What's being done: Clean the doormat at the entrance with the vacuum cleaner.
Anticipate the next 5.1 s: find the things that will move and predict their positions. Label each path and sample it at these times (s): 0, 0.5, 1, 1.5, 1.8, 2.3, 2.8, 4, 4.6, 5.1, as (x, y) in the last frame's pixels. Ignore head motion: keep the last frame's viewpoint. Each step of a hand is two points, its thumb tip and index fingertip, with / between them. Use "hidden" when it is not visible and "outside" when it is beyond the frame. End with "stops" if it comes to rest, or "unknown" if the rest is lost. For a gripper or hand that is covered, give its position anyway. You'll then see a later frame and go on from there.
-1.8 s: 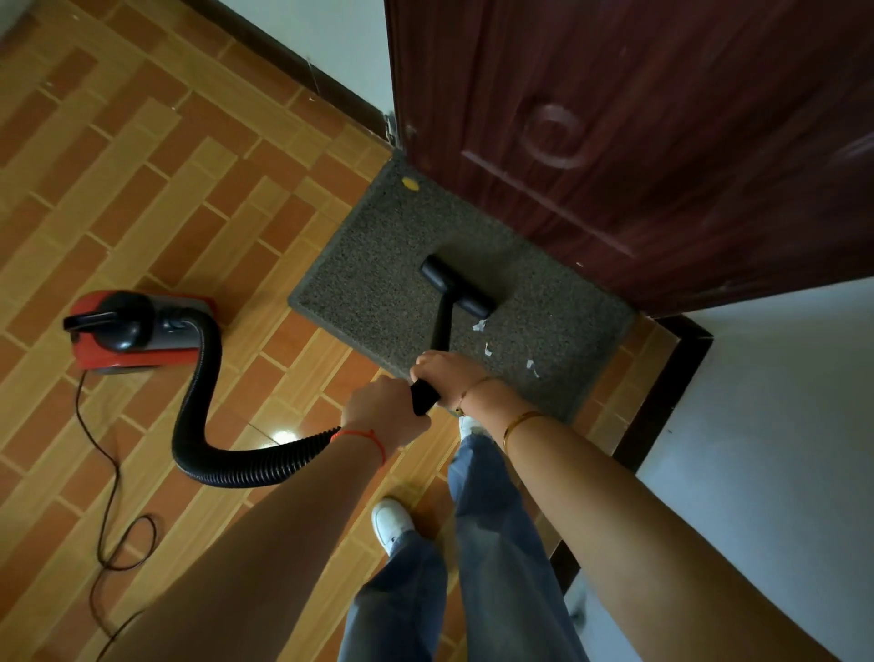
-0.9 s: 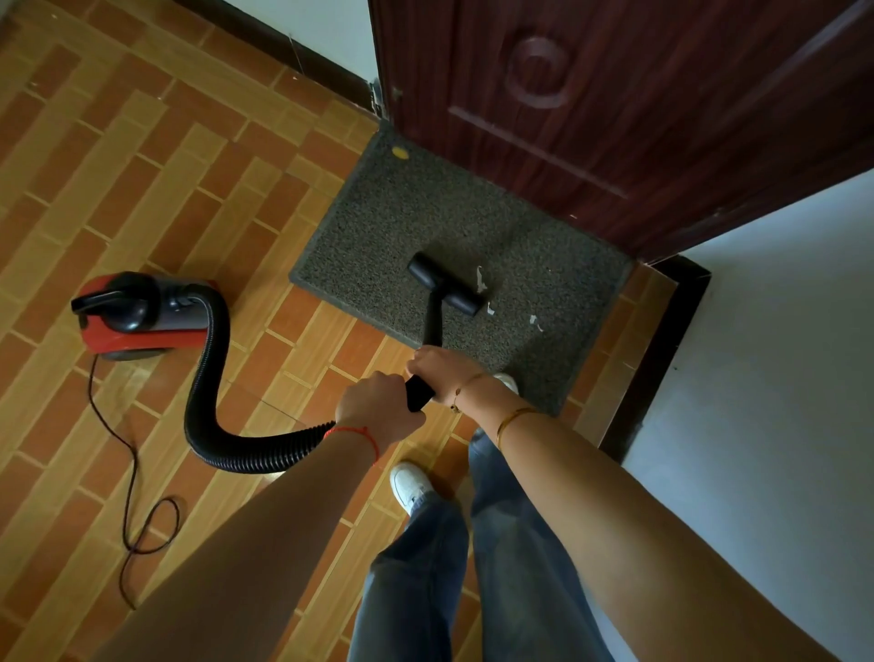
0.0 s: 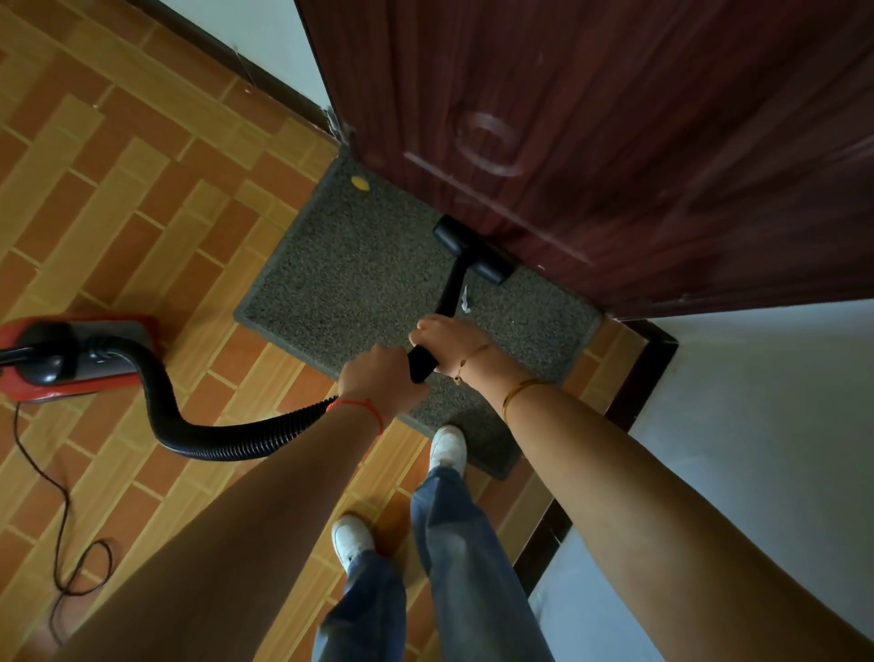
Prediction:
black vacuum wand with floor nozzle and hose: (448, 300) (445, 314) (379, 409) (313, 491) (320, 488) (383, 416) (455, 320) (340, 470) (307, 527) (383, 453)
left hand: (413, 378)/(401, 381) (408, 397)/(396, 400) (339, 503)/(323, 504) (262, 593)/(249, 592) (275, 588)/(260, 587) (345, 507)/(331, 507) (426, 398)/(415, 402) (303, 571)/(283, 571) (267, 627)/(246, 628) (355, 545)/(338, 546)
right hand: (432, 347)/(421, 342) (431, 368)/(413, 360) (368, 461)/(355, 456) (299, 541)/(289, 531) (312, 536)/(300, 526) (377, 463)/(359, 454) (445, 368)/(429, 362) (335, 516)/(319, 511) (305, 565)/(294, 558) (383, 496)/(370, 494)

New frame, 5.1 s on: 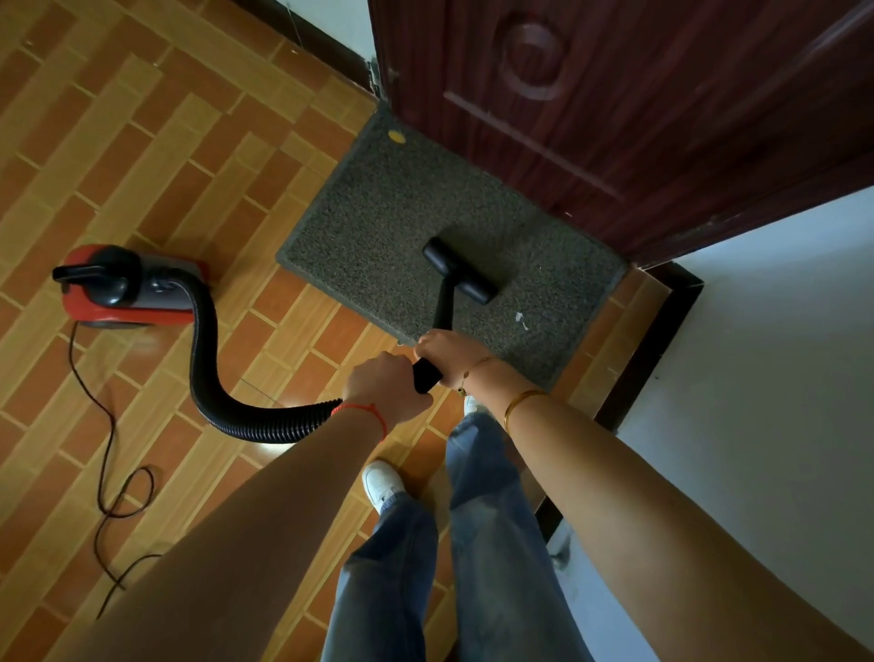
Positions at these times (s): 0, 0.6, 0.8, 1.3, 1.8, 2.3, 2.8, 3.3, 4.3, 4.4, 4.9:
black vacuum wand with floor nozzle and hose: (442, 315) (517, 208) (524, 194) (489, 232) (403, 349) (358, 391) (410, 335) (495, 233) (475, 283) (459, 312) (403, 418)
left hand: (420, 388)/(404, 388) (492, 272)/(483, 274) (496, 259)/(488, 262) (463, 301)/(451, 301) (369, 434)/(354, 435) (314, 477)/(300, 479) (371, 415)/(358, 415) (455, 309)/(450, 303) (430, 362)/(420, 357) (413, 393)/(402, 387) (334, 498)/(322, 496)
right hand: (439, 363)/(427, 362) (505, 256)/(489, 255) (512, 245)/(496, 243) (476, 283)/(461, 283) (396, 401)/(383, 406) (335, 465)/(330, 451) (391, 396)/(383, 390) (475, 293)/(466, 289) (456, 344)/(454, 344) (441, 373)/(439, 370) (373, 475)/(374, 469)

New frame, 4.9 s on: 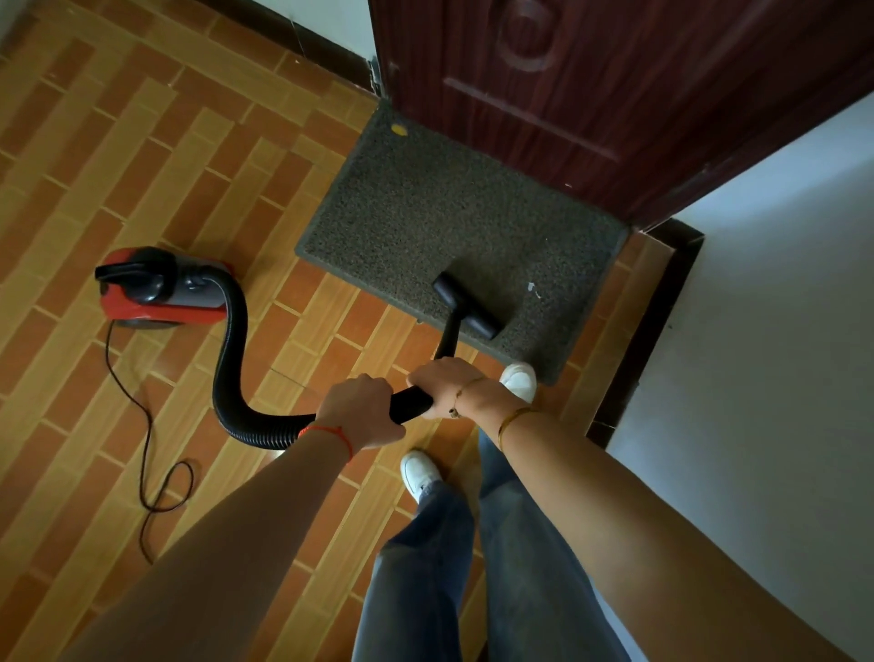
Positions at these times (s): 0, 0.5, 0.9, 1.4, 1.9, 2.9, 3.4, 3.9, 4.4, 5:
black vacuum wand with floor nozzle and hose: (447, 345) (472, 333) (535, 261) (592, 184) (593, 209) (495, 371) (526, 331) (592, 237) (617, 194) (561, 263)
left hand: (392, 419)/(381, 417) (421, 402)/(413, 398) (491, 325)/(482, 320) (550, 239)/(543, 241) (558, 269)/(548, 270) (451, 451)/(439, 445) (486, 406)/(475, 401) (558, 301)/(549, 298) (578, 255)/(569, 254) (520, 329)/(510, 327)
right hand: (423, 402)/(423, 397) (450, 385)/(447, 380) (510, 312)/(505, 309) (567, 233)/(560, 233) (573, 261)/(565, 262) (470, 429)/(465, 423) (501, 385)/(496, 380) (571, 288)/(562, 287) (593, 244)/(584, 244) (537, 317)/(532, 318)

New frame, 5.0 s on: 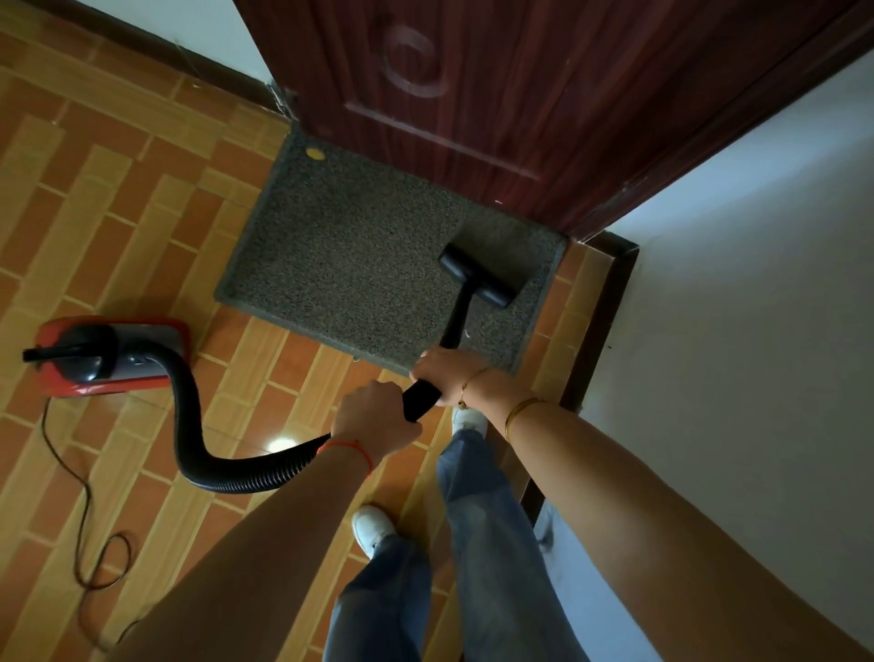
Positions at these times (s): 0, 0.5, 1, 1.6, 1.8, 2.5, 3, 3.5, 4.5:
black vacuum wand with floor nozzle and hose: (452, 332) (380, 449) (387, 451) (473, 339) (503, 296) (509, 292) (430, 408) (369, 490) (459, 364)
left hand: (406, 416)/(395, 414) (323, 552)/(312, 545) (329, 553)/(320, 542) (431, 422)/(419, 418) (463, 372)/(452, 371) (468, 371)/(458, 369) (389, 500)/(376, 494) (308, 595)/(299, 589) (427, 454)/(415, 452)
right hand: (433, 389)/(429, 390) (359, 507)/(357, 505) (364, 511)/(360, 499) (451, 394)/(446, 389) (483, 350)/(474, 345) (492, 342)/(482, 342) (413, 460)/(412, 467) (347, 545)/(340, 538) (449, 413)/(433, 412)

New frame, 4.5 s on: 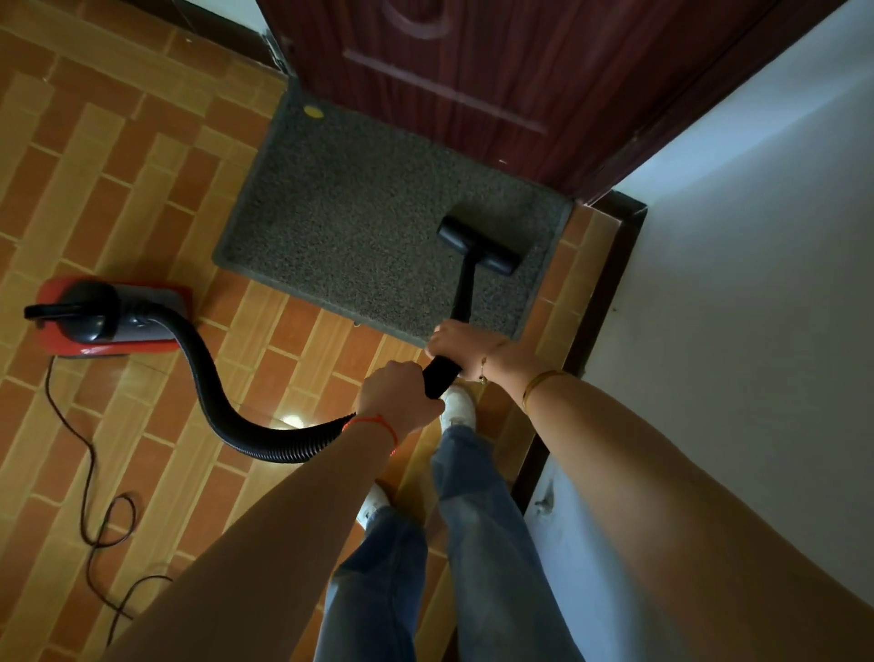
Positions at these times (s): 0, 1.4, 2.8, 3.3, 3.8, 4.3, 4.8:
black vacuum wand with floor nozzle and hose: (462, 306) (410, 298) (377, 316) (420, 190) (425, 157) (347, 249) (248, 356)
left hand: (429, 394)/(417, 392) (369, 390)/(355, 390) (354, 414)/(342, 414) (406, 277)/(393, 277) (413, 243)/(403, 246) (321, 343)/(308, 343) (206, 465)/(191, 468)
right hand: (451, 358)/(435, 358) (400, 347)/(379, 352) (386, 369)/(365, 372) (424, 250)/(402, 255) (434, 218)/(409, 221) (351, 302)/(329, 311) (251, 405)/(230, 412)

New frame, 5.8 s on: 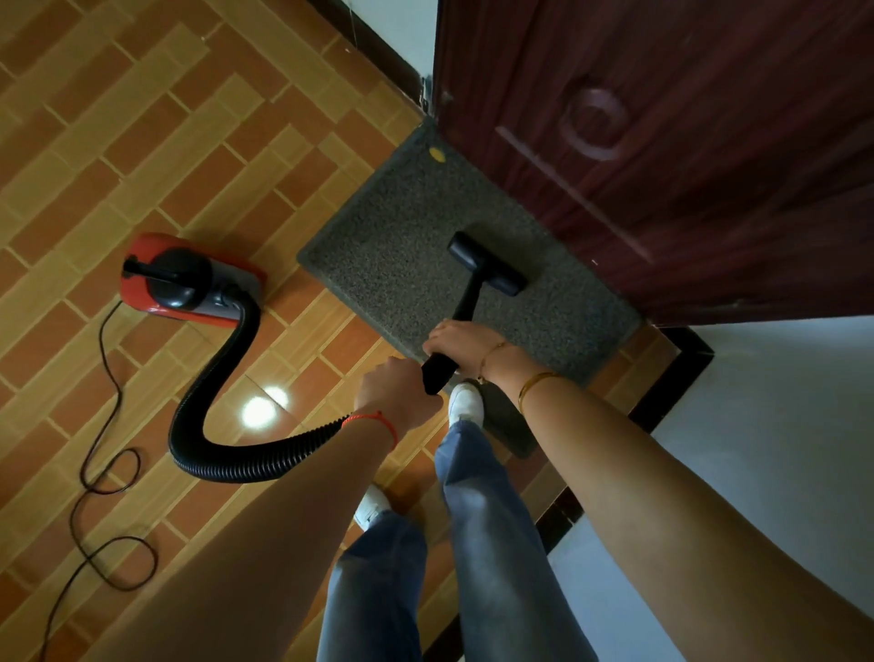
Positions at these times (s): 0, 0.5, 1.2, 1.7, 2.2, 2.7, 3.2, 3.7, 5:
black vacuum wand with floor nozzle and hose: (466, 307) (513, 229) (439, 264) (317, 352) (270, 372) (320, 294) (392, 177) (409, 135) (147, 257)
left hand: (426, 392)/(414, 388) (482, 304)/(471, 302) (398, 345)/(385, 345) (255, 441)/(241, 435) (203, 468)/(186, 467) (266, 382)/(257, 381) (356, 251)/(346, 253) (363, 199)/(353, 202) outside
right hand: (452, 356)/(430, 353) (498, 282)/(477, 277) (423, 312)/(402, 311) (296, 390)/(274, 387) (257, 416)/(225, 413) (306, 334)/(281, 337) (381, 221)/(360, 223) (391, 185)/(377, 185) (196, 260)/(200, 247)

